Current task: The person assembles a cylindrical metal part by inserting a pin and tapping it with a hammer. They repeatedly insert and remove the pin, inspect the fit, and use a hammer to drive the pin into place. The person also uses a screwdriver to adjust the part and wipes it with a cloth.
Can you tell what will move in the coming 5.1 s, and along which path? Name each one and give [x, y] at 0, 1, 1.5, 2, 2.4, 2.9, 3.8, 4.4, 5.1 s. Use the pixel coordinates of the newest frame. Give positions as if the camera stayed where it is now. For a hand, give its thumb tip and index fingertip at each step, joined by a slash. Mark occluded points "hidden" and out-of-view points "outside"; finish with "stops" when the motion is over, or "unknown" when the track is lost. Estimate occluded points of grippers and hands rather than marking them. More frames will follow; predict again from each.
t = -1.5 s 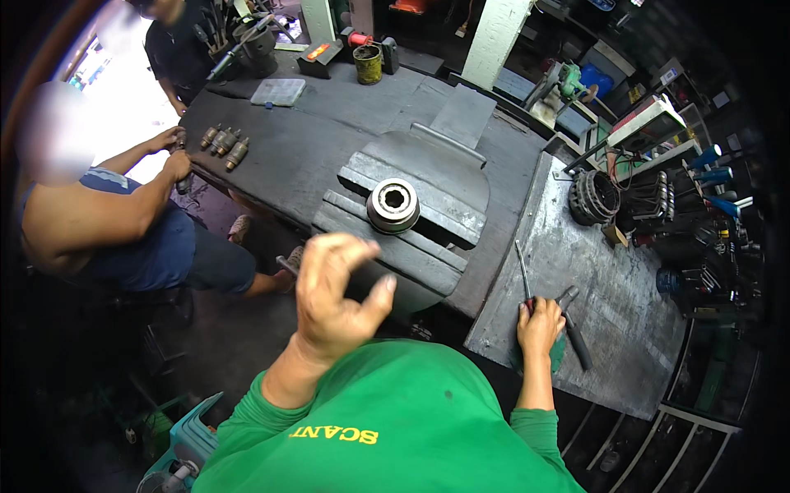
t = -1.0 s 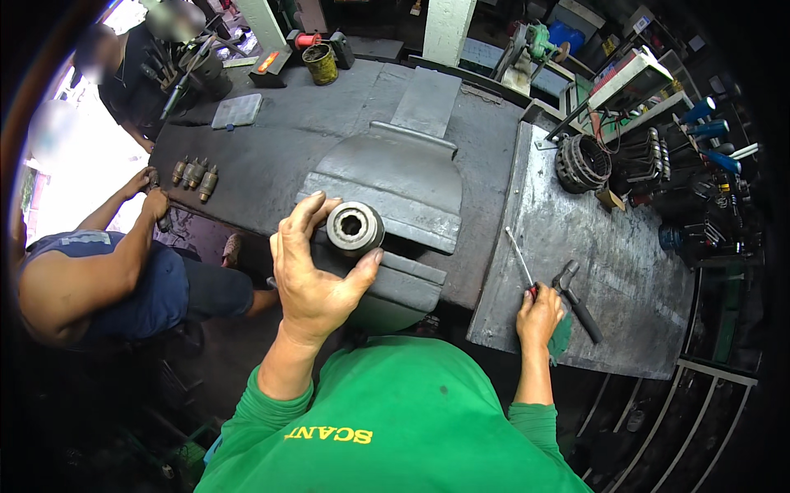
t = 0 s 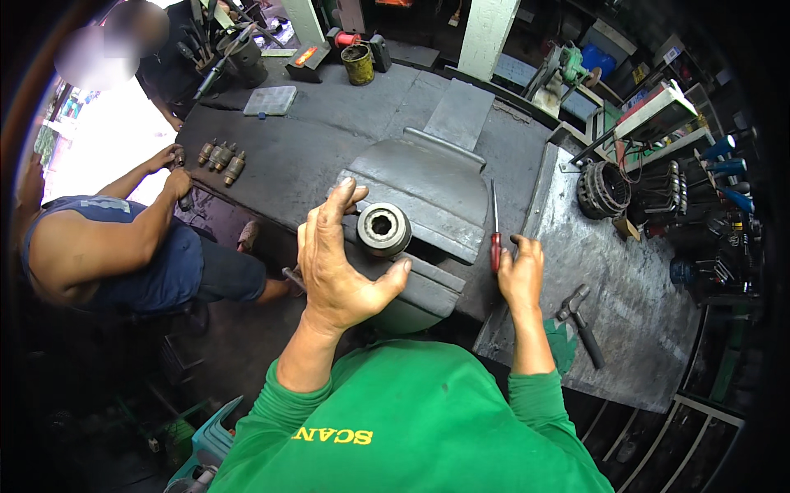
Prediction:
cylindrical metal part with shaft: [383, 229] [400, 228] [399, 225] [501, 227] [560, 316] [549, 330] [553, 320] [544, 311] [537, 307]
ball-peen hammer with black grip: [583, 328] [583, 328] [583, 328] [583, 328] [583, 328] [583, 328] [583, 328] [580, 326] [608, 343]
steel vise handle bar: [295, 279] [330, 295] [437, 353] [385, 374] [407, 343] [392, 340] stops
left hand: [397, 260]/[345, 179] [315, 281]/[308, 281] [472, 377]/[486, 373] [359, 364]/[406, 387] [435, 355]/[460, 370] [521, 373]/[537, 314] [547, 329]/[537, 302] [548, 330]/[541, 286] [541, 325]/[536, 287]
right hand: [509, 249]/[516, 237] [394, 260]/[433, 206] [392, 257]/[426, 197] [507, 237]/[513, 195] [583, 302]/[555, 299] [571, 323]/[546, 316] [556, 327]/[547, 318] [567, 321]/[579, 303] [606, 327]/[601, 323]

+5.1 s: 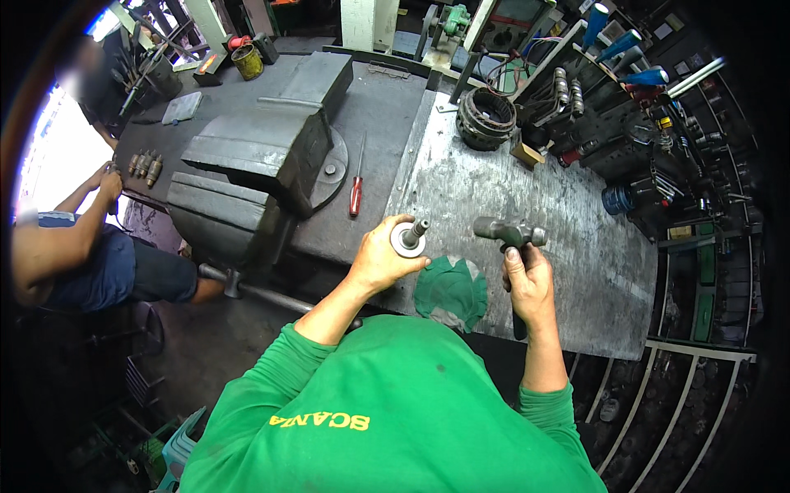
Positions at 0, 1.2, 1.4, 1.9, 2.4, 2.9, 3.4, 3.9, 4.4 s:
cylindrical metal part with shaft: [410, 238] [416, 238] [422, 229] [417, 239] [425, 237] [421, 241] [424, 253] [439, 259] [429, 256]
ball-peen hammer with black grip: [516, 271] [524, 281] [633, 270] [534, 277] [515, 289] [521, 295] [516, 301] [550, 277] [599, 269]
left hand: [424, 260]/[410, 220] [426, 252]/[419, 220] [431, 247]/[424, 213] [435, 253]/[423, 220] [440, 263]/[426, 237] [438, 269]/[426, 224] [440, 277]/[430, 238] [439, 276]/[434, 244] [434, 274]/[428, 241]
right hand: [504, 249]/[501, 248] [510, 261]/[513, 251] [657, 250]/[638, 237] [523, 259]/[518, 253] [506, 272]/[502, 287] [511, 282]/[511, 276] [506, 277]/[505, 290] [636, 249]/[623, 230] [605, 255]/[569, 249]

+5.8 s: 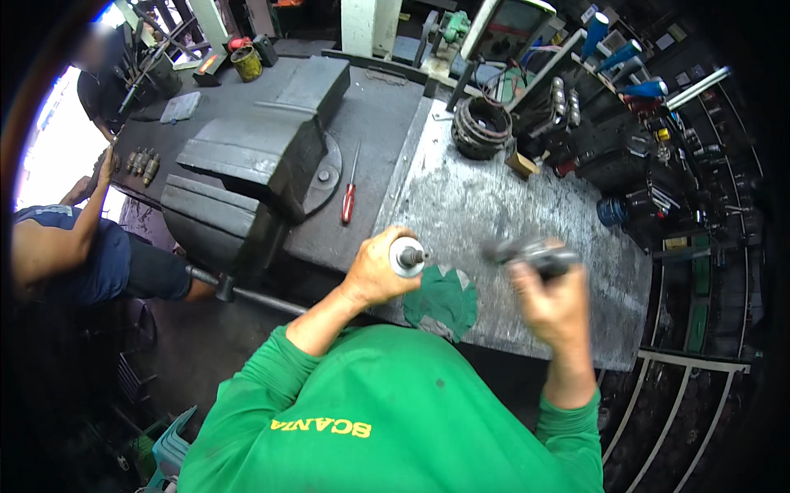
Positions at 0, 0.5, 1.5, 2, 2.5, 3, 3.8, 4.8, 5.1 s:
cylindrical metal part with shaft: [409, 256] [395, 256] [397, 258] [398, 275] [405, 289] [405, 281] [410, 282] [407, 279] [402, 279]
ball-peen hammer with black grip: [538, 283] [491, 286] [499, 295] stops
left hand: [417, 272]/[411, 240] [409, 274]/[401, 242] [373, 243]/[421, 257] [375, 263]/[413, 270] [381, 292]/[389, 295] [381, 287]/[389, 294] [386, 277]/[394, 292] [385, 283]/[393, 289] [382, 283]/[393, 288]
right hand: [529, 270]/[527, 265] [465, 268]/[479, 264] [454, 275]/[454, 262] [391, 296]/[409, 251] [399, 309]/[413, 270] [406, 298]/[412, 262] [427, 296]/[421, 268] stops

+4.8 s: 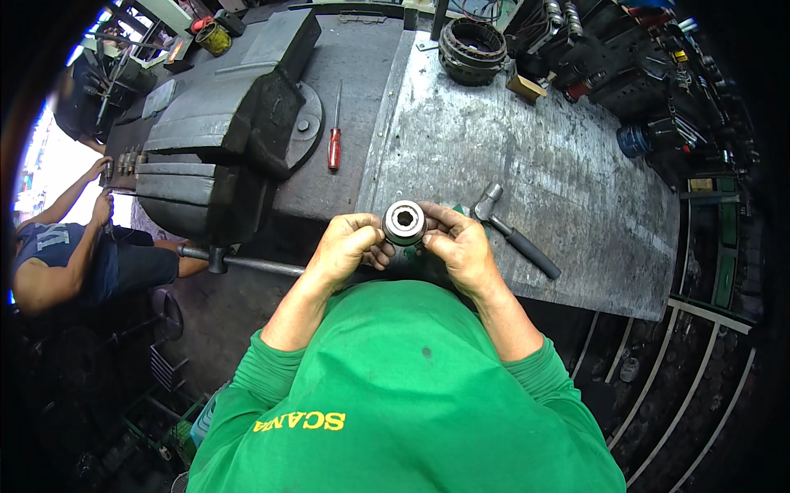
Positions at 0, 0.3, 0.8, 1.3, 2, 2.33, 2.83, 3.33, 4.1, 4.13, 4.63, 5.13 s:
cylindrical metal part with shaft: [404, 222] [398, 222] [403, 225] [407, 226] [423, 227] [421, 233] [403, 207] [168, 183] [178, 149] [178, 149] [179, 150] [191, 143]
left hand: [378, 229]/[389, 235] [376, 229]/[390, 233] [379, 232]/[391, 226] [381, 237]/[389, 228] [380, 238]/[368, 189] [394, 242]/[393, 218] [383, 223]/[389, 196] [156, 203]/[185, 152] [208, 155]/[156, 131] [208, 153]/[155, 132] [194, 195]/[133, 164] [209, 163]/[189, 119]
right hand: [426, 237]/[416, 206] [427, 235]/[415, 205] [426, 232]/[418, 206] [429, 233]/[419, 206] [444, 241]/[417, 204] [448, 241]/[415, 208] [393, 238]/[405, 180] [342, 225]/[343, 173] [390, 242]/[389, 215] [390, 242]/[390, 216] [378, 246]/[380, 222] [344, 255]/[350, 232]

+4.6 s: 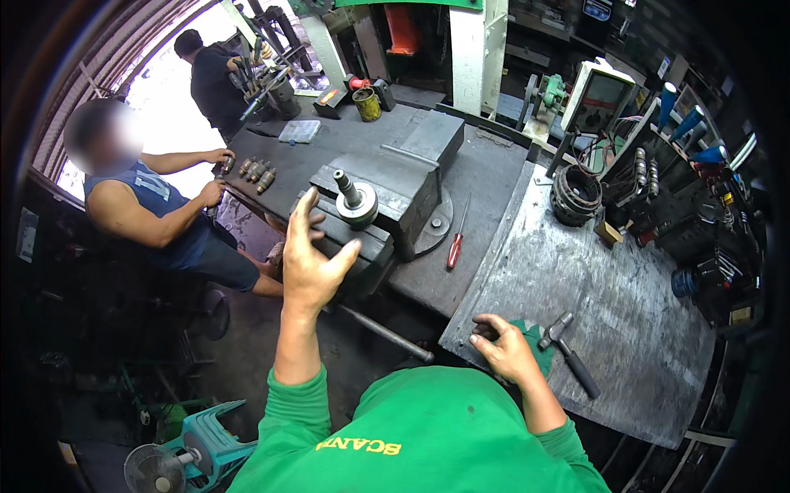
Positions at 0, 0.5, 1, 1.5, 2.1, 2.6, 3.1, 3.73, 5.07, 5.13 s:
cylindrical metal part with shaft: [355, 203] [363, 202] [349, 255] [392, 407] [387, 459] [319, 466] [331, 442] [284, 410] [241, 328] [242, 326]
left hand: [353, 244]/[309, 189] [374, 225]/[365, 180] [352, 291]/[363, 227] [365, 388]/[391, 381] [366, 460]/[386, 443] [298, 468]/[323, 450] [316, 450]/[334, 432] [264, 424]/[290, 397] [233, 338]/[245, 324] [235, 335]/[247, 321]
right hand: [472, 340]/[476, 322] [444, 339]/[452, 322] [459, 359]/[468, 340] [393, 433]/[388, 405] [389, 472]/[385, 450] [321, 478]/[310, 459] [340, 460]/[343, 429] [370, 409]/[377, 389] [310, 331]/[316, 319] [314, 327]/[321, 314]

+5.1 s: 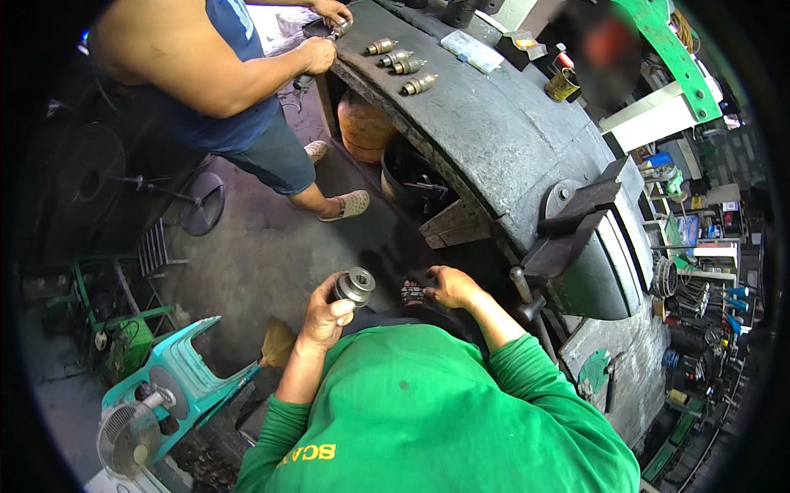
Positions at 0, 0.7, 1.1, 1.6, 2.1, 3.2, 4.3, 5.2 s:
cylindrical metal part with shaft: [353, 287] [393, 298] [358, 356] [231, 351] [197, 347] [203, 329] [153, 322] [193, 329]
black pedestal fan: [89, 179] [89, 179] [89, 179] [89, 179] [89, 179] [89, 179] [128, 240] [152, 302]
left hand: [349, 304]/[356, 277] [399, 318]/[396, 285] [368, 369]/[355, 341] [240, 358]/[231, 341] [199, 340]/[198, 341] [201, 321]/[203, 325] [152, 311]/[152, 316] [192, 323]/[194, 330]
right hand: [426, 295]/[428, 277] [450, 325]/[455, 307] [425, 320]/[427, 302] [316, 292]/[320, 274] [231, 239]/[236, 231] [192, 173]/[195, 171] [151, 214]/[142, 199] [210, 194]/[221, 192]

